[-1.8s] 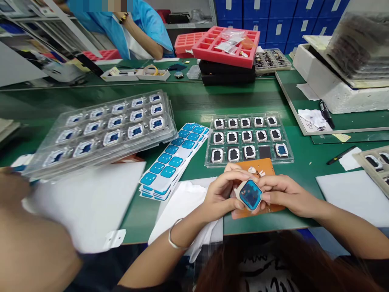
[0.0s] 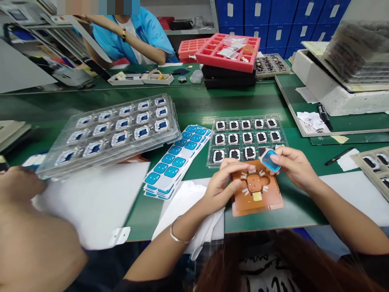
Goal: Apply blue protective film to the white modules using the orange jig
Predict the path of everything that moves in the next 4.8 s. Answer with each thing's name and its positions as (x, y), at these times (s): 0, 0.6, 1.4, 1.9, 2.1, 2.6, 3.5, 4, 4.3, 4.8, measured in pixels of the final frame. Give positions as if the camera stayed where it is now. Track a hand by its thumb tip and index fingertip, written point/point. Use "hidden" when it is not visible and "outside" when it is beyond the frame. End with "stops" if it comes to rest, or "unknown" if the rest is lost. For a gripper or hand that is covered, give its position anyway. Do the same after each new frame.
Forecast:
white square module: (271, 161) (265, 149) (264, 152) stops
blue protective film piece: hidden hidden hidden hidden hidden (206, 165) (255, 186) (258, 186) (258, 185) (255, 185)
left hand: (240, 184)/(251, 168) (202, 227)/(212, 208) (173, 173)/(166, 168) (177, 174)/(172, 172) (173, 172)/(169, 168) (209, 171)/(208, 166) (244, 187)/(255, 188) (256, 198)/(260, 189) (257, 201)/(259, 190) (252, 202)/(257, 191)
right hand: (268, 159)/(272, 167) (266, 154)/(262, 151) (272, 154)/(269, 152) (271, 154)/(268, 155) (270, 151)/(265, 154) (271, 149)/(268, 152) (267, 144)/(265, 140) unknown

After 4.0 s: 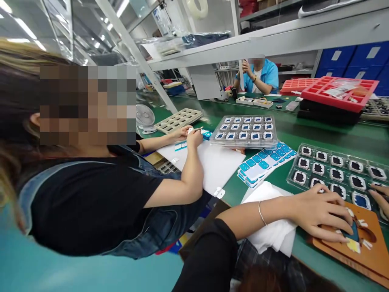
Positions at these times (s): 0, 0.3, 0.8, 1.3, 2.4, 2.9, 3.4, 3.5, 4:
white square module: (385, 189) (385, 189) (385, 189) (387, 186) hidden hidden (354, 222) (351, 220) (349, 221)
blue protective film piece: (352, 230) (351, 228) (351, 225) (351, 225) (352, 232) (348, 226) (345, 220) (350, 220) (350, 222)
left hand: (348, 240)/(350, 235) (350, 245)/(348, 235) (346, 240)/(350, 234) (345, 237)/(352, 234) (344, 239)/(348, 234) (345, 237)/(353, 241) (357, 245)/(345, 207) (355, 244)/(347, 205) (351, 240)/(346, 209)

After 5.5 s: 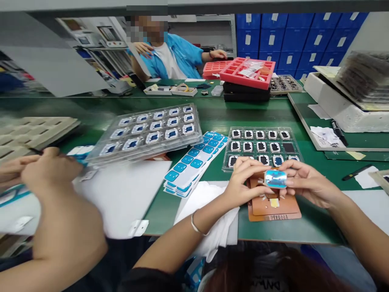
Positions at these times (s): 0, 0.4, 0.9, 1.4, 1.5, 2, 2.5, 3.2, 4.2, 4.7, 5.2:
white square module: (275, 179) (291, 145) stops
white square module: (275, 147) (275, 147) (275, 147) (275, 147) (275, 147) (275, 147) (275, 147) (274, 147) (279, 177) (273, 188) (271, 187)
blue protective film piece: (275, 179) (291, 145) hidden hidden hidden hidden hidden hidden hidden hidden hidden
blue protective film piece: hidden hidden hidden hidden hidden (191, 154) (271, 189) stops
left hand: (275, 196)/(272, 169) (211, 161)/(203, 159) (203, 168)/(193, 161) (205, 168)/(192, 162) (205, 168)/(192, 162) (202, 163)/(201, 157) (265, 187)/(273, 192) (268, 201)/(273, 192) (269, 206)/(272, 195) (271, 199)/(266, 177) (272, 201)/(268, 179)
right hand: (284, 182)/(279, 172) (295, 147)/(289, 144) (290, 149)/(287, 151) (281, 156)/(275, 152) (280, 157)/(274, 153) (278, 156)/(274, 151) (276, 157)/(271, 153) (284, 151)/(279, 149) (287, 184)/(281, 177) (278, 198)/(276, 191) (275, 198)/(273, 191)

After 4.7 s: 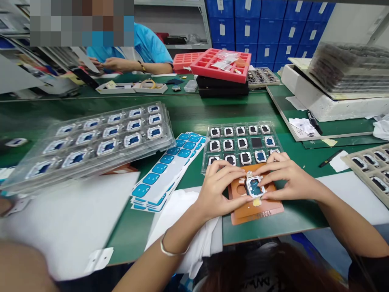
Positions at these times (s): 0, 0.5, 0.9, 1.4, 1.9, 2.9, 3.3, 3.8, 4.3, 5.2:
white square module: (255, 187) (253, 186) (253, 186) (255, 186) (262, 178) (259, 163) (258, 142) stops
blue protective film piece: (255, 187) (253, 187) (253, 187) (255, 187) (262, 178) (259, 163) (258, 142) hidden hidden hidden
left hand: (253, 199)/(247, 176) (254, 201)/(250, 178) (253, 198)/(250, 177) (256, 199)/(254, 175) (256, 212)/(260, 170) (247, 184)/(250, 171) (238, 170)/(241, 168) (236, 166)/(239, 161) (146, 199)/(150, 190) (141, 196)/(147, 189)
right hand: (260, 196)/(258, 190) (257, 197)/(255, 190) (256, 198)/(255, 189) (259, 196)/(258, 185) (268, 191)/(264, 167) (261, 172)/(256, 155) (261, 145)/(258, 142) (259, 152)/(256, 150) (264, 155)/(260, 151) (263, 157)/(260, 156)

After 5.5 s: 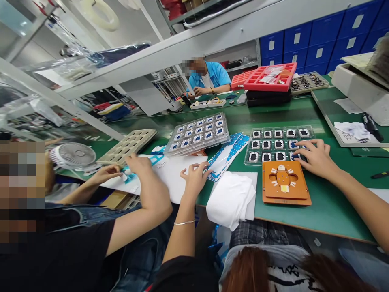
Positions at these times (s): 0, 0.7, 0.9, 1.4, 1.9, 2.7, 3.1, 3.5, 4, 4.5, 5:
white square module: (280, 157) (280, 157) (280, 157) (280, 157) (279, 155) (287, 152) (291, 164) (289, 169) (288, 172) (286, 174) (283, 176)
blue protective film piece: hidden (205, 160) (220, 156) (283, 178) (283, 176) (276, 185) (274, 179) (274, 179) (273, 179) (273, 179) (276, 176)
orange jig: (284, 182) (284, 182) (284, 182) (284, 182) (283, 181) (278, 190) (275, 183) (275, 183) (274, 182) (274, 182) (278, 180)
left hand: (209, 170)/(210, 166) (203, 164)/(203, 159) (219, 159)/(218, 154) (279, 178)/(283, 172) (277, 184)/(283, 177) (271, 220)/(280, 185) (268, 207)/(280, 176) (271, 200)/(281, 178) (271, 197)/(276, 184) (265, 207)/(275, 182) (269, 205)/(280, 167)
right hand: (297, 157)/(295, 155) (297, 156)/(293, 156) (293, 155)/(290, 156) (289, 155)/(280, 156) (288, 156)/(279, 158) (287, 154)/(287, 156) (296, 160)/(288, 157) (291, 171)/(295, 172) (292, 177)/(291, 170) (289, 181)/(287, 172) (286, 184)/(285, 177)

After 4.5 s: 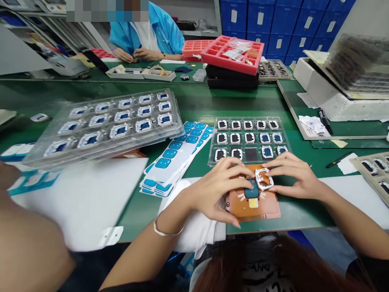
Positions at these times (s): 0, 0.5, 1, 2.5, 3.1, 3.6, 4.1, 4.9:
white square module: (264, 179) (261, 183) (256, 183) (259, 181) (257, 181) (263, 162) (255, 154) (253, 154)
blue protective film piece: (251, 189) (253, 184) (256, 183) (259, 181) (257, 181) (263, 162) (255, 154) hidden
left hand: (245, 231)/(253, 193) (247, 222)/(258, 172) (256, 198)/(253, 173) (262, 196)/(258, 171) (260, 191)/(254, 173) (253, 175)/(251, 177) (245, 169)/(246, 176) (174, 156)/(169, 162)
right hand: (269, 189)/(266, 178) (267, 194)/(265, 185) (261, 193)/(261, 184) (267, 189)/(259, 179) (267, 186)/(260, 176) (270, 165)/(269, 158) (258, 153)/(253, 155) (270, 153)/(263, 153)

